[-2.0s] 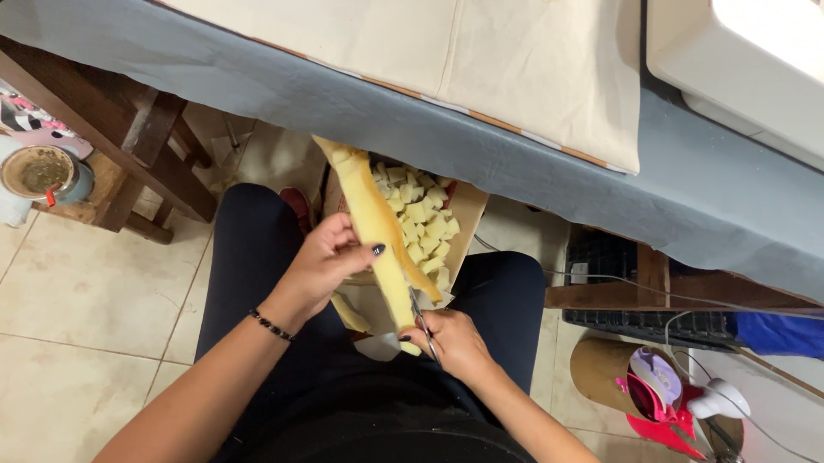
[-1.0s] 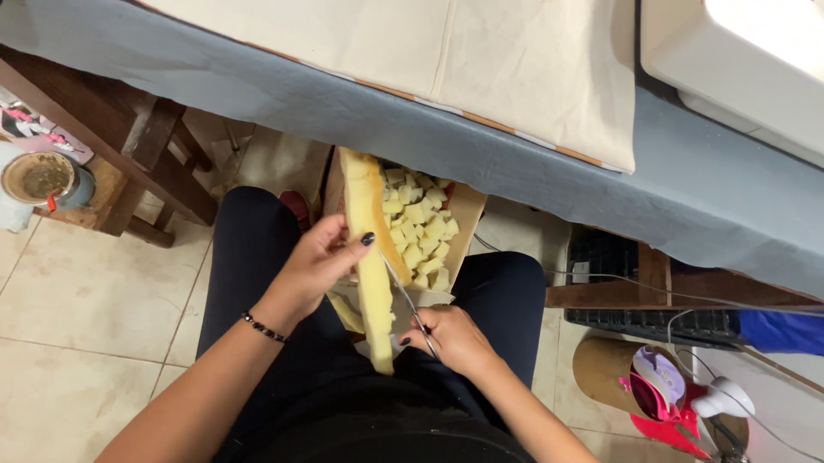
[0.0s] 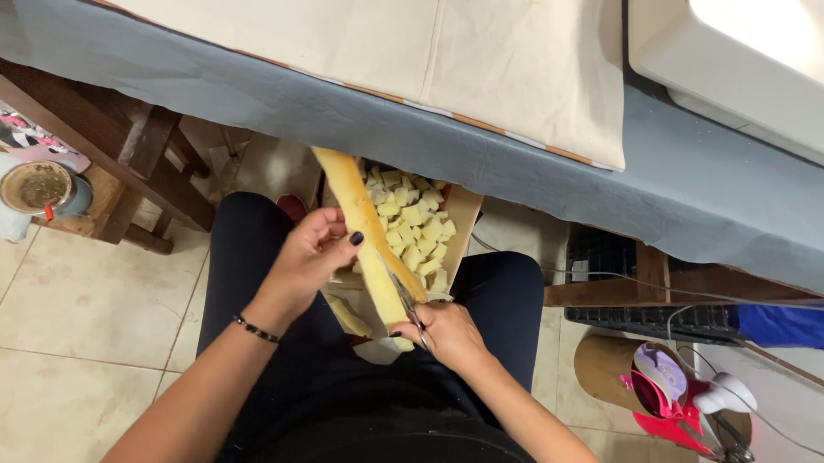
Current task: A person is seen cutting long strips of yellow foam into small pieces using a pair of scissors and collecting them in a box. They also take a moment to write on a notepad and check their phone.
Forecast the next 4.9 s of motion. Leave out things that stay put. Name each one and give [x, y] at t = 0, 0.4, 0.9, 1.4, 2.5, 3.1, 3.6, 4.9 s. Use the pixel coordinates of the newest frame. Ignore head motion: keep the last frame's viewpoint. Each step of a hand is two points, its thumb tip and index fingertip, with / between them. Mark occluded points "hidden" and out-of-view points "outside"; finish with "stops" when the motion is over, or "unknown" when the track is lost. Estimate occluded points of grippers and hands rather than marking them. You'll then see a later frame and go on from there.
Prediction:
thin orange-yellow foam strip: [404, 275] [400, 282] [402, 278] [403, 287] [411, 285] [423, 294] [431, 301] [441, 299]
left hand: [365, 237]/[356, 218] [378, 259]/[372, 248] [368, 252]/[363, 227] [370, 249]/[368, 229] [376, 261]/[376, 252] [372, 253]/[369, 241] [365, 247]/[366, 242] [372, 266]/[374, 250]
right hand: [395, 331]/[421, 331] [382, 339]/[405, 333] [386, 328]/[418, 331] [380, 341]/[381, 309] [382, 326]/[404, 329] [386, 336]/[410, 333] [393, 346]/[407, 333] [389, 333]/[405, 328]

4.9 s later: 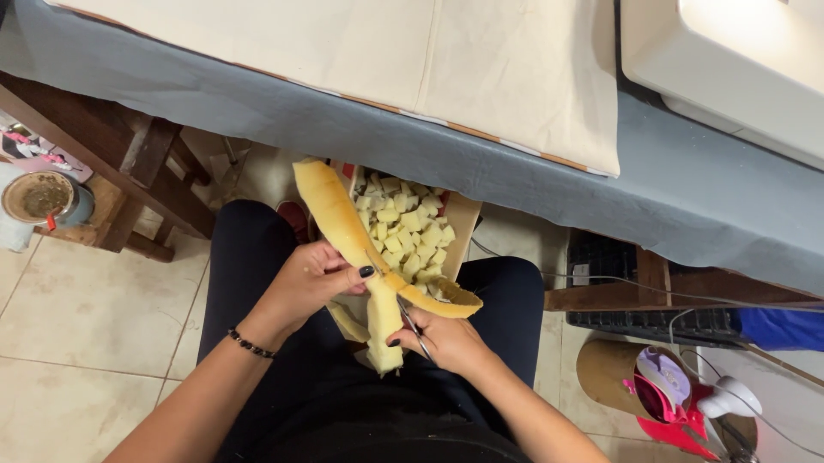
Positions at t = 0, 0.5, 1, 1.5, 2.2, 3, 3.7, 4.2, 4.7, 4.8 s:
pale yellow foam strip: [369, 266] [373, 271] [376, 283] [376, 287] [385, 295] [390, 307] [392, 325] stops
thin orange-yellow foam strip: [440, 306] [447, 314] [450, 316] [449, 323] [452, 326] [458, 330] [467, 338] [466, 343] [466, 349] [465, 352]
left hand: [372, 274]/[374, 257] [377, 260]/[374, 255] [378, 275]/[380, 265] [355, 254]/[359, 241] [368, 269]/[375, 260] [371, 271]/[383, 251] [380, 289]/[368, 301] [380, 286]/[378, 300] [385, 289]/[387, 289] [388, 299]/[398, 288]
right hand: [389, 340]/[405, 335] [389, 345]/[394, 321] [381, 336]/[402, 338] [385, 343]/[382, 305] [385, 333]/[387, 311] [388, 337]/[395, 337] [386, 357]/[375, 306] [386, 345]/[390, 315] [388, 325]/[414, 326] [391, 324]/[415, 332]

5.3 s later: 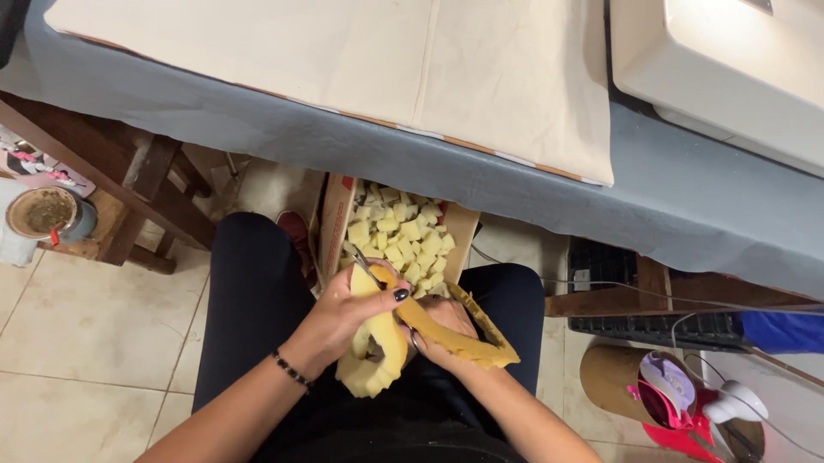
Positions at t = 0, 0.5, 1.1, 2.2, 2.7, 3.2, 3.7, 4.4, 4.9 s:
metal scissors: [390, 296] [429, 332] [489, 309] [436, 283] [344, 294] [435, 310] [412, 297] [424, 306] [417, 299]
pale yellow foam strip: [385, 347] [409, 355] [364, 297] [278, 355] stops
thin orange-yellow foam strip: [461, 345] [459, 315] [405, 270] [386, 253] [294, 283] [295, 278] [311, 310] [292, 266] [297, 253]
left hand: [407, 292]/[398, 272] [408, 287]/[398, 271] [352, 222]/[334, 218] [136, 332]/[121, 314] [411, 298]/[393, 273] [332, 277]/[327, 258] [349, 311]/[340, 292] [322, 279]/[314, 269] [333, 271]/[323, 268]
right hand: [400, 331]/[422, 332] [421, 357]/[439, 353] [459, 338]/[482, 273] [450, 288]/[455, 265] [354, 318]/[361, 276] [432, 335]/[430, 356] [405, 315]/[409, 348] [418, 322]/[426, 344] [411, 320]/[429, 338]

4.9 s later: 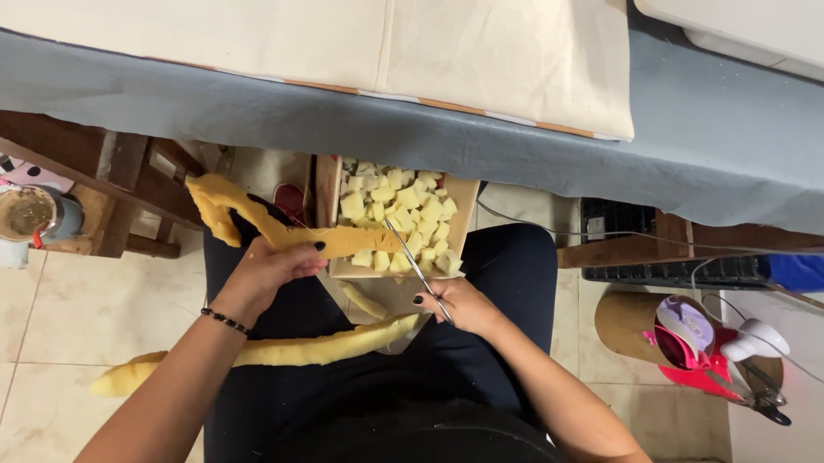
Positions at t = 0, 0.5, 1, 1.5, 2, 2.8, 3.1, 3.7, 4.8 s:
metal scissors: [418, 273] [408, 273] [405, 272] [402, 282] [403, 275] [397, 275] [395, 287] [400, 270] [397, 277]
thin orange-yellow foam strip: [283, 238] [283, 262] [289, 270] [289, 271] [288, 271] [287, 269] [283, 270] [292, 254] [315, 221]
left hand: [324, 254]/[314, 250] [331, 266]/[314, 257] [338, 277]/[320, 264] [341, 279]/[323, 268] [339, 272]/[319, 261] [344, 276]/[327, 266] [342, 266]/[324, 258] [345, 269]/[332, 249] [347, 252]/[342, 232]
right hand: [414, 296]/[434, 311] [410, 297]/[415, 319] [397, 292]/[414, 324] [398, 301]/[407, 324] [396, 298]/[415, 322] [392, 302]/[411, 324] [389, 310]/[403, 328] [396, 295]/[410, 318] [389, 306]/[400, 313]

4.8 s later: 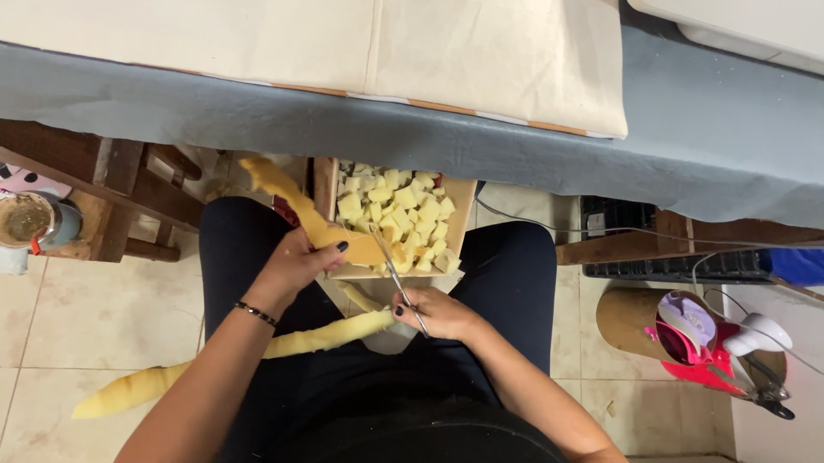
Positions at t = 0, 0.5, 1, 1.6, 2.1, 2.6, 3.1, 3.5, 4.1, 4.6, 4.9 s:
thin orange-yellow foam strip: [313, 223] [307, 219] [315, 249] [304, 251] [304, 250] [316, 229] [316, 225] [315, 223] [310, 234] [317, 229] [327, 232]
left hand: [345, 253]/[340, 234] [349, 253]/[342, 226] [372, 259]/[356, 247] [353, 259]/[341, 250] [362, 263]/[351, 255] [363, 264]/[358, 263] [360, 245]/[353, 226] [365, 249]/[363, 242] [368, 255]/[362, 251] [351, 246]/[343, 245] [366, 253]/[358, 252]
right hand: [388, 307]/[399, 313] [398, 294]/[415, 314] [393, 288]/[400, 317] [398, 289]/[403, 318] [386, 293]/[401, 320] [395, 302]/[399, 316] [396, 297]/[407, 314] [388, 300]/[404, 315] [384, 297]/[400, 320] [390, 301]/[397, 319] [384, 297]/[402, 319]

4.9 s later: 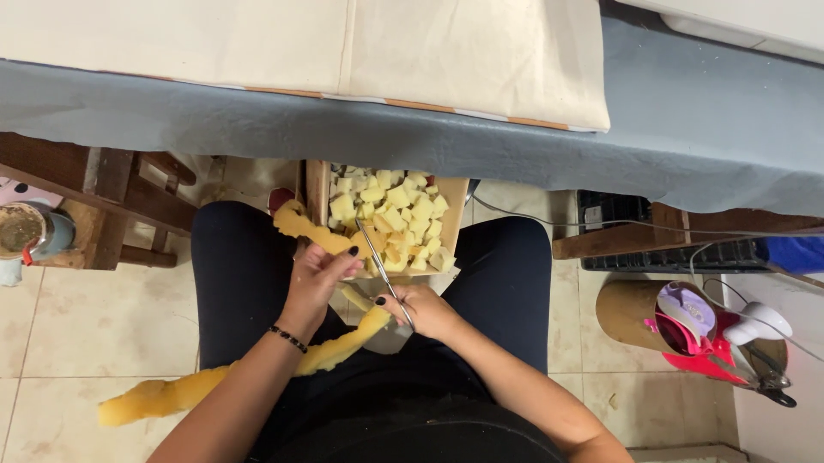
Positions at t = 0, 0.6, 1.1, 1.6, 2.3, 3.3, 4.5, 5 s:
metal scissors: [382, 273] [381, 276] [396, 268] [393, 259] [416, 244] [422, 244] [418, 244] [418, 256]
thin orange-yellow foam strip: [317, 234] [318, 236] [300, 234] [308, 232] [336, 213] [326, 221] [348, 222] [355, 233]
left hand: [357, 253]/[349, 253] [365, 253]/[354, 265] [337, 241]/[323, 247] [356, 244]/[350, 229] [384, 226]/[370, 202] [351, 222]/[348, 214] [352, 229]/[347, 213] [366, 238]/[349, 224]
right hand: [376, 298]/[396, 318] [374, 303]/[390, 321] [391, 289]/[399, 316] [387, 284]/[402, 303] [407, 268]/[421, 293] [416, 267]/[426, 295] [409, 270]/[426, 298] [415, 269]/[410, 299]

